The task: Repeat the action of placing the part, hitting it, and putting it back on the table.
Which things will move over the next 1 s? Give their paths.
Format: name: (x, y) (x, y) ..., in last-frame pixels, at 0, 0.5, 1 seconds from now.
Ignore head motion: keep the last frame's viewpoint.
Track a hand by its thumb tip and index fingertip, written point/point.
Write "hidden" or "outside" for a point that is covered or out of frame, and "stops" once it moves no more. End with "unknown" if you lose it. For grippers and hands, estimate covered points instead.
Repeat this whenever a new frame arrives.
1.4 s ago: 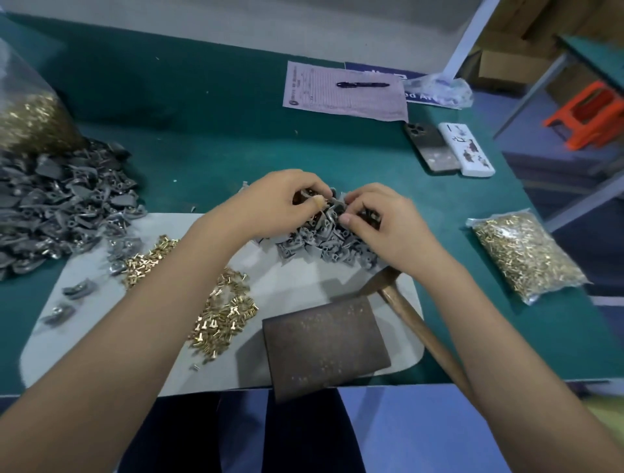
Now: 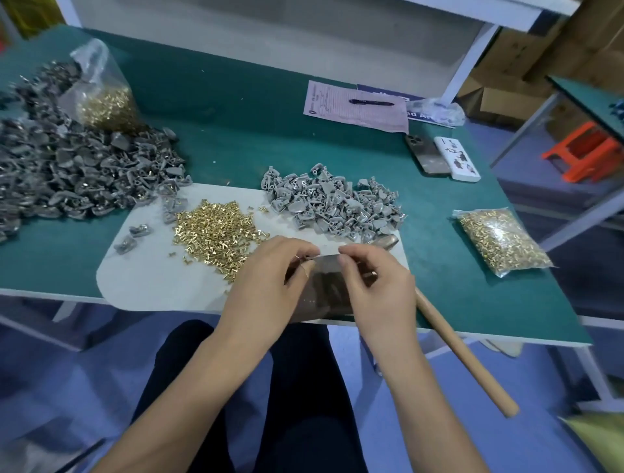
left hand: (309, 264)/(317, 254) (310, 284)/(309, 262) (315, 282)/(329, 267)
right hand: (343, 258)/(337, 254) (345, 276)/(341, 274) (335, 278)/(328, 276)

